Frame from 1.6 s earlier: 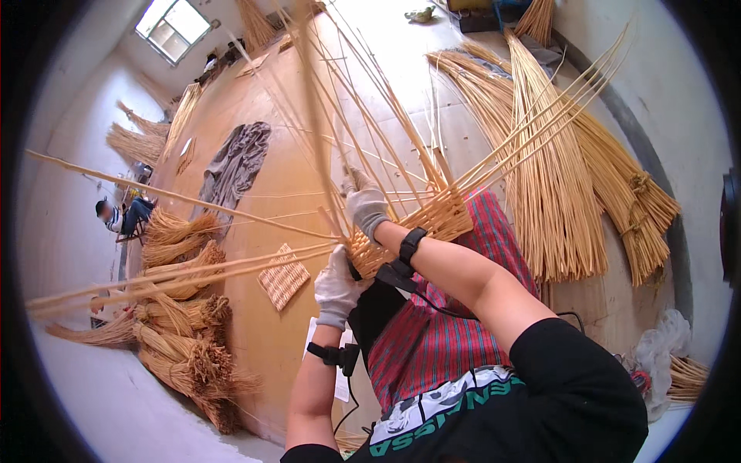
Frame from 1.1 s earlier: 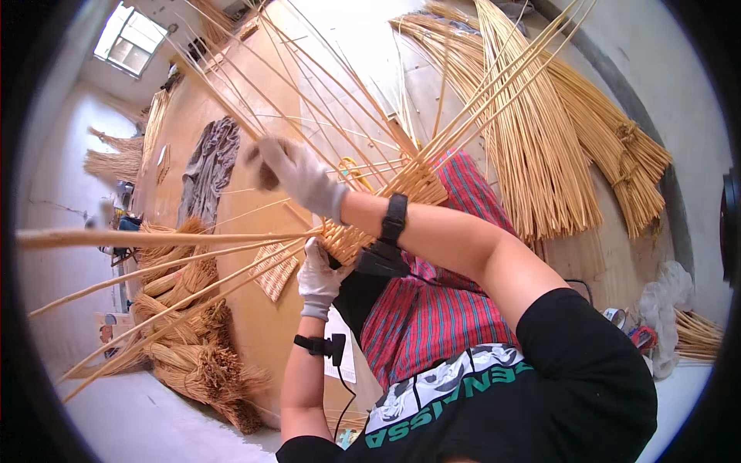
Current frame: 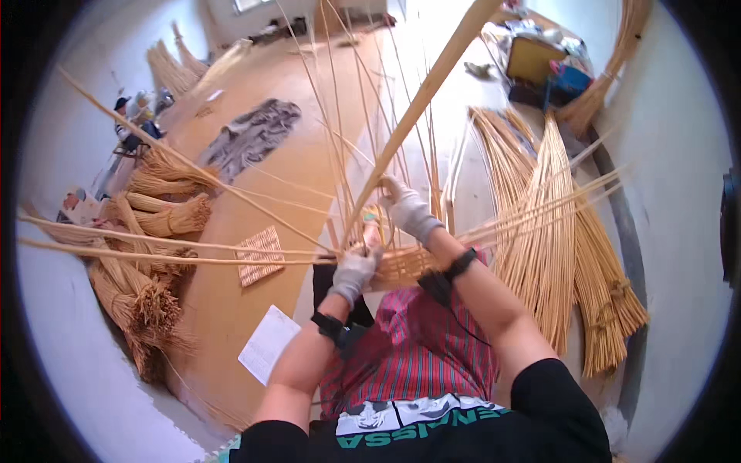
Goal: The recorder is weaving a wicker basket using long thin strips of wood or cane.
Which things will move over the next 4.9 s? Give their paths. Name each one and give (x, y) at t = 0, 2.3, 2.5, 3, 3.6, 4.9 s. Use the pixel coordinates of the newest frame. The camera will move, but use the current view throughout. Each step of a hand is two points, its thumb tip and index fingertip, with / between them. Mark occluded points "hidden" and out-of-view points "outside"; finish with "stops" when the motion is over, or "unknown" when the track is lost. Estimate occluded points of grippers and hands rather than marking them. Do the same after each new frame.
left hand: (378, 248)/(370, 258) (429, 182)/(423, 170) (435, 190)/(422, 169) (423, 246)/(419, 250) (424, 246)/(421, 253) (416, 274)/(422, 238)
right hand: (377, 200)/(378, 180) (431, 239)/(444, 230) (434, 229)/(450, 221) (483, 235)/(484, 228) (493, 238)/(490, 232) (458, 231)/(465, 239)

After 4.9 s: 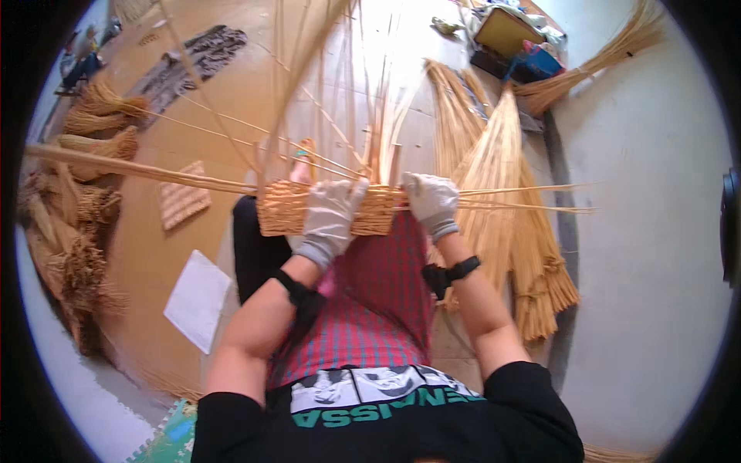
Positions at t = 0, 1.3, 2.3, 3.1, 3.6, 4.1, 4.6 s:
left hand: (356, 218)/(367, 179) (224, 156)/(261, 159) (301, 195)/(280, 179) (291, 199)/(279, 185) (348, 188)/(342, 179) (338, 175)/(328, 188) (350, 173)/(334, 170)
right hand: (408, 176)/(413, 186) (350, 221)/(335, 218) (366, 169)/(371, 168) (372, 146)/(398, 125) (405, 154)/(415, 146) (378, 167)/(387, 143) (449, 157)/(443, 149)

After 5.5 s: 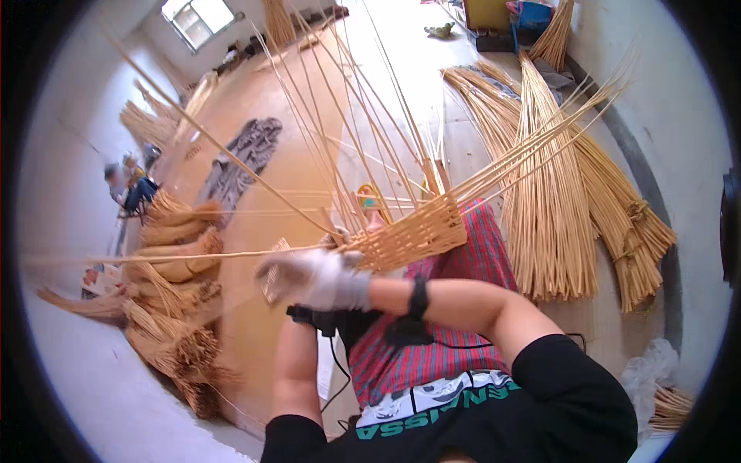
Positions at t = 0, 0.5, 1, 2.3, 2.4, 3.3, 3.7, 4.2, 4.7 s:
partly woven wicker basket: (405, 235) (396, 244) (400, 243) (386, 247) (384, 247) (378, 246) (377, 248) (389, 244) (394, 246)
left hand: (353, 252)/(348, 237) (363, 261)/(355, 247) (383, 238)/(385, 239) (411, 221)/(411, 227) (409, 220)/(397, 214) (440, 238)/(416, 200) (435, 231)/(412, 194) (350, 237)/(362, 232) (391, 238)/(397, 229)
right hand: (288, 292)/(275, 276) (432, 204)/(437, 200) (360, 194)/(340, 173) (419, 174)/(427, 141) (431, 164)/(422, 130) (475, 205)/(483, 200) (461, 233)/(459, 221) (420, 226)/(432, 215) (427, 206)/(443, 195)

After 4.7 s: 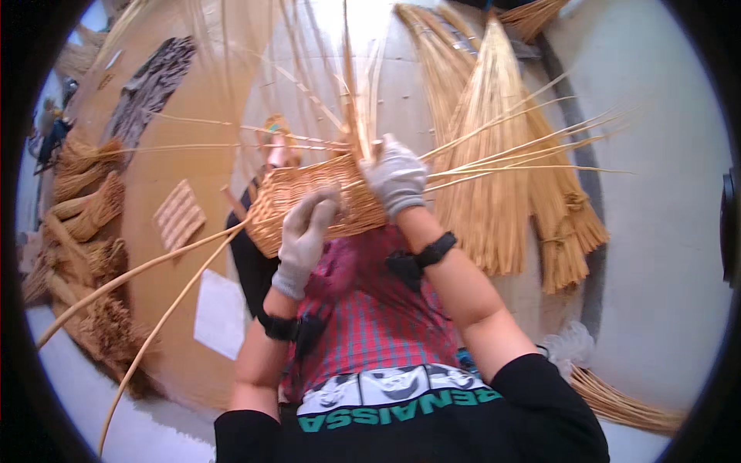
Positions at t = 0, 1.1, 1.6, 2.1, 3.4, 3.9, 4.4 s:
partly woven wicker basket: (318, 203) (324, 201) (320, 205) (317, 202) (331, 196) (336, 197) (336, 188)
left hand: (322, 203)/(327, 187) (267, 220)/(261, 197) (291, 214)/(273, 216) (270, 221)/(254, 217) (274, 235)/(264, 231) (265, 233)/(258, 227) (260, 205)/(263, 204)
right hand: (364, 158)/(385, 147) (361, 173)/(357, 176) (306, 191)/(304, 173) (369, 169)/(368, 162) (207, 273)/(204, 254) (182, 274)/(194, 263) (181, 168)/(168, 165)

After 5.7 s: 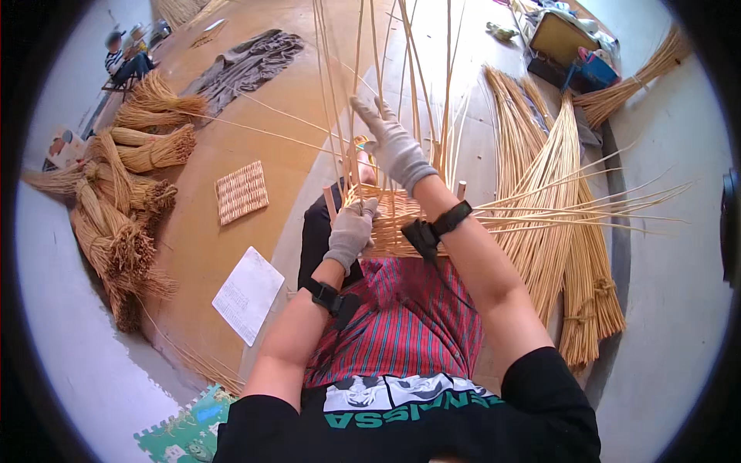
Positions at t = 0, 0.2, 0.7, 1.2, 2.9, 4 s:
partly woven wicker basket: (391, 222) (396, 219) (390, 219) (389, 219) (400, 216) (390, 198)
left hand: (374, 203)/(370, 217) (378, 207)/(371, 216) (410, 186)/(399, 177) (433, 205)/(429, 212) (387, 255)/(402, 240) (348, 215)/(347, 191)
right hand: (381, 137)/(380, 108) (464, 190)/(472, 175) (504, 200)/(511, 198) (470, 196)/(492, 175) (421, 263)/(440, 228) (420, 220)/(445, 197)

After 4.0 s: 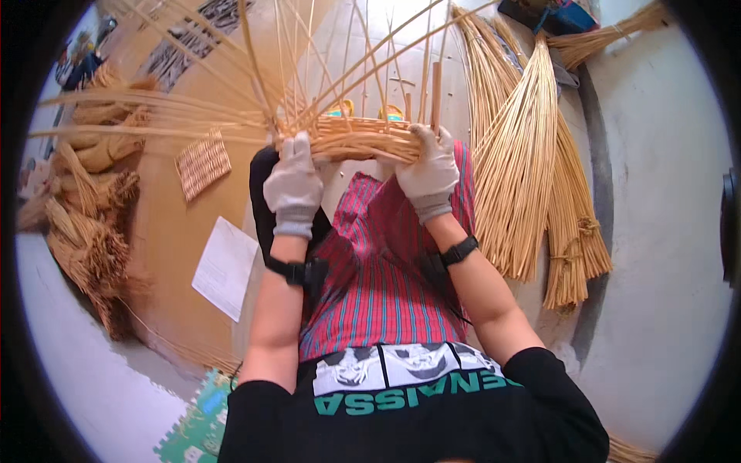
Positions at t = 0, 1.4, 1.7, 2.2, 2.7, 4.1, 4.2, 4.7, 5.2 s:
partly woven wicker basket: (353, 139) (376, 143) (386, 142) (375, 143) (386, 141) (354, 146) (357, 145) (356, 146) (363, 140)
long thin willow strip: hidden hidden hidden (500, 208) (519, 196) (532, 161) (522, 143) (423, 60) (496, 117)
left hand: (308, 164)/(304, 138) (399, 203)/(394, 142) (363, 175)/(376, 142) (356, 180)/(360, 151) (365, 177)/(361, 149) (402, 161)/(389, 159) (407, 164)/(391, 167) (390, 144)/(378, 156) (403, 155)/(389, 106)
right hand: (389, 160)/(415, 132) (368, 66)/(372, 40) (467, 189)/(469, 185) (480, 224)/(492, 224) (511, 209)/(505, 212) (492, 160)/(489, 157) (488, 142)/(482, 143) (407, 78)/(413, 77) (433, 157)/(451, 125)

